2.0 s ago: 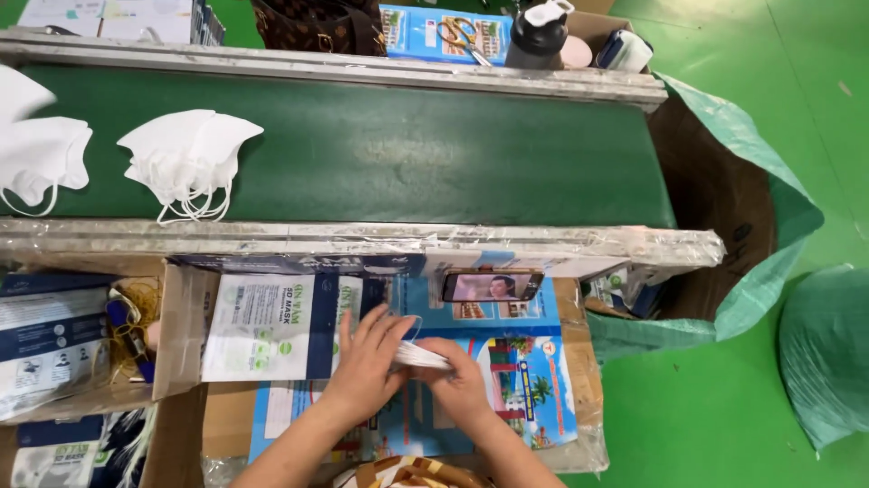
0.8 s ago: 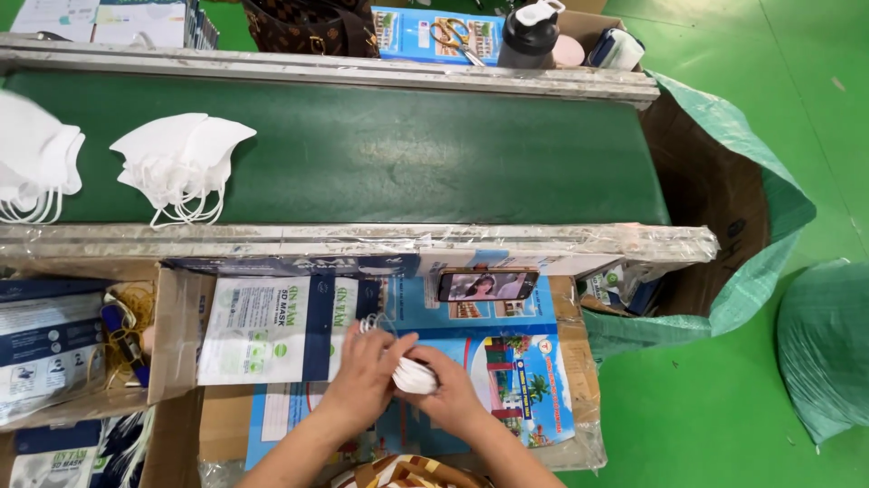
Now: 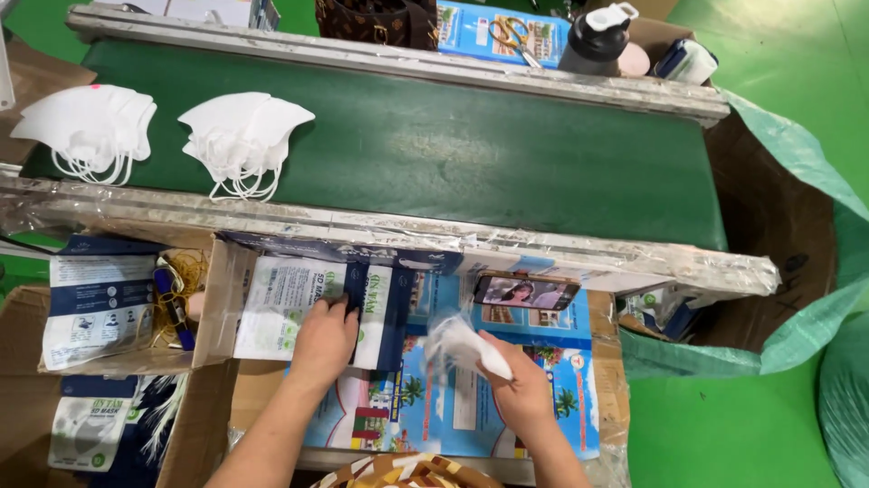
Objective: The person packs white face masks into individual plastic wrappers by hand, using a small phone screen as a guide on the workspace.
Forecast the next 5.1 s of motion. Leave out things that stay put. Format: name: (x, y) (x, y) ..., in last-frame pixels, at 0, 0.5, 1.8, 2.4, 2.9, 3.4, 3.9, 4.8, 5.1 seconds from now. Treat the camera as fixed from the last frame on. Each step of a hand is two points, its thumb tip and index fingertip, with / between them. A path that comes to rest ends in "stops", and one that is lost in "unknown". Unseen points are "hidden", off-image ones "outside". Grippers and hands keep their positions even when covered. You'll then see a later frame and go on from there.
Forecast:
stack of white face masks: (468, 348) (449, 361) (421, 357) hidden hidden hidden hidden hidden hidden
stack of white face masks: (244, 136) (244, 136) (244, 136) (244, 136) (244, 136) (363, 125) (463, 347) (462, 374) (548, 418)
white and navy plastic wrapper: (297, 310) (298, 312) (390, 401) (404, 406) (405, 364) (735, 160) hidden hidden hidden
white and navy plastic wrapper: hidden hidden (326, 313) (326, 313) (326, 313) (326, 313) (326, 313) (326, 313) (301, 311)
left hand: (352, 314)/(346, 297) (349, 319)/(346, 294) (385, 339)/(385, 340) (408, 374)/(409, 358) (396, 299)/(392, 281) (360, 165)/(356, 135) (414, 364)/(400, 295) (415, 373)/(432, 331) (346, 323)/(340, 301)
right hand: (481, 364)/(482, 335) (469, 386)/(460, 349) (422, 394)/(414, 377) (425, 379)/(423, 368) (477, 362)/(474, 363) (495, 368)/(483, 353) (460, 371)/(476, 334) (447, 384)/(445, 356) (486, 393)/(475, 383)

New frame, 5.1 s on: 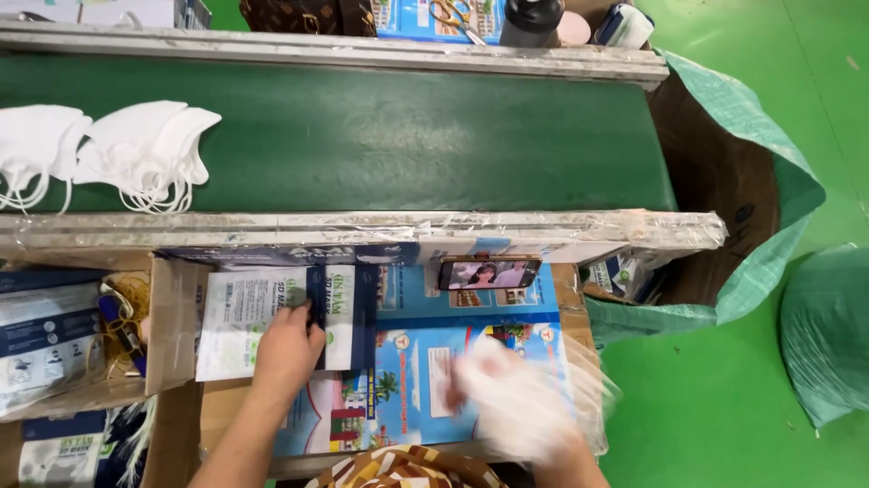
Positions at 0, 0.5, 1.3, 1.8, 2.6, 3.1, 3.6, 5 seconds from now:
stack of white face masks: (516, 400) (405, 380) (399, 363) hidden hidden hidden hidden hidden
stack of white face masks: (147, 149) (147, 149) (147, 149) (147, 149) (147, 149) (147, 149) (241, 134) (548, 423)
white and navy plastic wrapper: (258, 321) (264, 319) (357, 406) (356, 383) (398, 414) (380, 364) (654, 135) hidden
left hand: (318, 326)/(310, 304) (319, 325)/(313, 325) (369, 344)/(367, 333) (375, 355)/(371, 356) (385, 386)/(384, 376) (346, 332)/(343, 315) (260, 170)/(247, 141) (351, 325)/(340, 308)
right hand: (463, 379)/(453, 371) (416, 393)/(406, 357) (393, 397)/(385, 379) (389, 408)/(385, 393) (397, 390)/(396, 384) (448, 358)/(447, 346) (442, 352)/(444, 332) (498, 371)/(479, 366)

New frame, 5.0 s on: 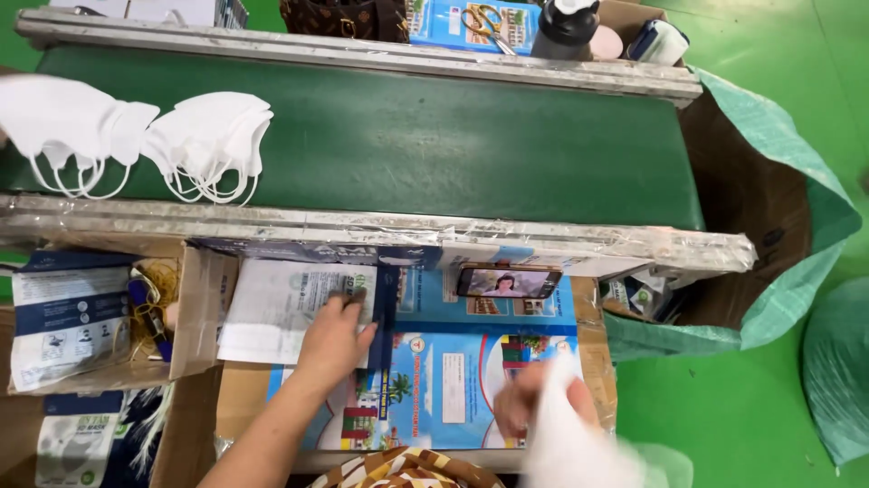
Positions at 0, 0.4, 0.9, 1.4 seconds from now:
stack of white face masks: (573, 436) (474, 345) (444, 370) (435, 358)
white and navy plastic wrapper: (308, 313) (320, 318) (309, 316) (358, 329)
left hand: (371, 324)/(361, 306) (394, 345)/(396, 316) (382, 316)/(374, 317) (411, 361)/(405, 362)
right hand: (517, 382)/(497, 375) (477, 362)/(478, 338) (449, 382)/(446, 363) (422, 372)/(420, 362)

